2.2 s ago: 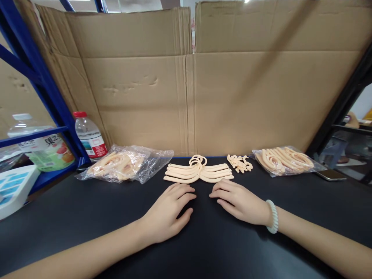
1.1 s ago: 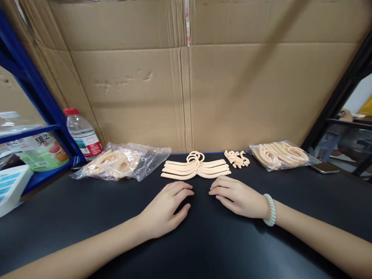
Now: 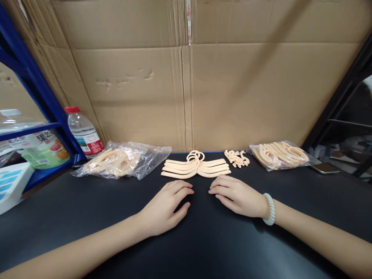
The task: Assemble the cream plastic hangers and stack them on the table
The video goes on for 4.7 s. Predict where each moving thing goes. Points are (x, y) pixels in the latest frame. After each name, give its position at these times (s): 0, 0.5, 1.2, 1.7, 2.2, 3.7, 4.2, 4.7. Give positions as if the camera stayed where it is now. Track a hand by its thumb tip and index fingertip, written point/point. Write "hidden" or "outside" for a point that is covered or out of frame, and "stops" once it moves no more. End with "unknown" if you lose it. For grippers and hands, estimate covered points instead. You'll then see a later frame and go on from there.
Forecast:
left hand: (187, 204)/(195, 195) (187, 204)/(195, 194) (188, 204)/(196, 195) (183, 194)/(191, 184) (182, 189)/(187, 176) (182, 185)/(189, 180) (180, 184)/(189, 178) (178, 181)/(184, 177)
right hand: (218, 195)/(209, 196) (218, 195)/(209, 196) (218, 195)/(209, 196) (241, 160)/(234, 159) (242, 162)/(233, 163) (239, 161)/(242, 150) (233, 171)/(234, 166) (233, 174)/(235, 176)

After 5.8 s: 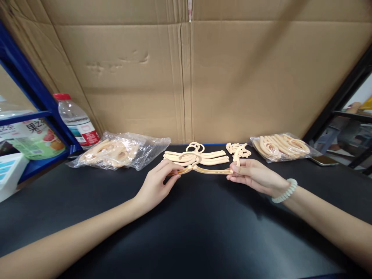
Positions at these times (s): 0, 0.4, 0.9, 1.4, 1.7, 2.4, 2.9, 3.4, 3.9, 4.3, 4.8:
cream plastic hanger body: (194, 166) (193, 161) (188, 154) (193, 173) (197, 181) stops
small cream hanger end piece: (237, 158) (240, 157) (243, 149) (248, 171) (249, 178) (249, 181) (248, 183) (250, 181) stops
left hand: (178, 174)/(184, 172) (178, 173)/(184, 170) (176, 172)/(183, 165) (173, 184)/(180, 185) (177, 189)/(183, 191) (187, 199)/(186, 167) (184, 191)/(187, 166) (162, 185)/(162, 183) (166, 177)/(161, 181) stops
right hand: (229, 169)/(234, 170) (228, 167)/(235, 168) (234, 156)/(234, 158) (250, 169)/(247, 168) (250, 178)/(253, 178) (222, 195)/(216, 163) (230, 171)/(222, 156) (248, 183)/(246, 179) (243, 181)/(248, 182) (241, 174)/(248, 177) (239, 172)/(247, 176)

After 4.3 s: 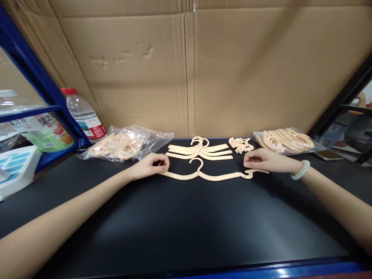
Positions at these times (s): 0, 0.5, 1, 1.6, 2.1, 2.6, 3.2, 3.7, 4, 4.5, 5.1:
cream plastic hanger body: (199, 153) (199, 153) (199, 153) (199, 153) (199, 153) (198, 153) (198, 152) (196, 145) (195, 143) (191, 147) (193, 149)
small cream hanger end piece: hidden hidden hidden hidden hidden hidden (238, 148) (236, 147) (235, 147) (246, 144) (248, 139)
left hand: (170, 169)/(165, 172) (170, 168)/(166, 172) (170, 168)/(166, 172) (176, 164)/(178, 157) (176, 162)/(179, 156) (176, 159)/(180, 155) (178, 157)/(182, 158) (175, 152)/(179, 154) (173, 153)/(181, 151) (172, 160)/(180, 159) (172, 162)/(179, 162)
right hand: (243, 166)/(250, 170) (241, 164)/(249, 168) (242, 165)/(249, 168) (241, 163)/(246, 166) (248, 146)/(246, 145) (240, 147)/(236, 144) (238, 148)/(230, 148) (237, 148)/(229, 148) (236, 147)/(230, 149) (250, 141)/(249, 138) (240, 152)/(241, 147)

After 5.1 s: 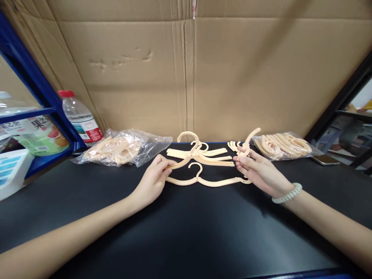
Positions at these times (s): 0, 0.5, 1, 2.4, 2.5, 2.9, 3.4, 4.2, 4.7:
cream plastic hanger body: (192, 154) (193, 156) (195, 158) (193, 154) (192, 152) (186, 154) (196, 180) (197, 180) (201, 176)
small cream hanger end piece: (247, 144) (244, 156) (242, 158) (246, 151) (247, 151) (243, 162) (251, 179) (249, 179) (250, 176)
left hand: (170, 167)/(178, 167) (170, 168)/(178, 168) (170, 168)/(179, 169) (175, 171)/(178, 169) (173, 169)/(174, 166) (164, 166)/(161, 167) (173, 187)/(168, 189) (167, 186)/(172, 183) (171, 181)/(177, 179)
right hand: (239, 157)/(240, 152) (237, 161)/(240, 165) (236, 167)/(240, 170) (237, 160)/(238, 163) (238, 158)/(237, 159) (248, 160)/(243, 158) (255, 184)/(256, 183) (236, 194)/(228, 181) (236, 185)/(232, 179)

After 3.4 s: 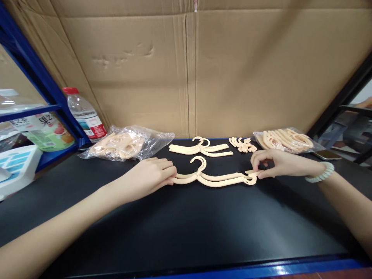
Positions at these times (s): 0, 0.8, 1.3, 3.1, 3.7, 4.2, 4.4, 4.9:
cream plastic hanger body: (198, 177) (198, 177) (198, 177) (198, 177) (198, 177) (198, 177) (198, 177) (203, 168)
cream plastic hanger body: (198, 174) (199, 173) (203, 170) (202, 167) stops
small cream hanger end piece: (252, 173) (250, 173) (251, 169) (255, 164) (255, 164) (255, 164) (255, 164) (259, 162)
left hand: (176, 179)/(171, 182) (170, 179)/(175, 177) (174, 175)/(180, 173) (176, 177)/(178, 171) stops
right hand: (256, 177)/(257, 176) (238, 186)/(229, 174) (237, 178)/(233, 173) unknown

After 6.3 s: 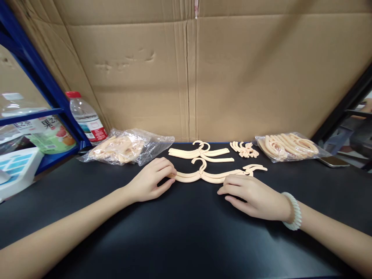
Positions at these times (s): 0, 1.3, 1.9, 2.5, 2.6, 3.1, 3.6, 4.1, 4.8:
small cream hanger end piece: hidden (250, 149) (248, 150) (258, 141) (252, 153) (240, 146) (252, 157) (248, 159) (244, 159)
left hand: (173, 179)/(176, 179) (178, 157)/(181, 157) (183, 155)/(182, 158) (175, 162)/(178, 157) (177, 168)/(181, 164) (175, 171)/(180, 169) stops
right hand: (228, 196)/(220, 198) (254, 150)/(247, 150) (252, 150)/(245, 152) (266, 142)/(261, 139) (259, 151)/(254, 146) (242, 163)/(243, 160) (241, 167)/(243, 166) (243, 165)/(245, 170) (239, 171)/(247, 176)

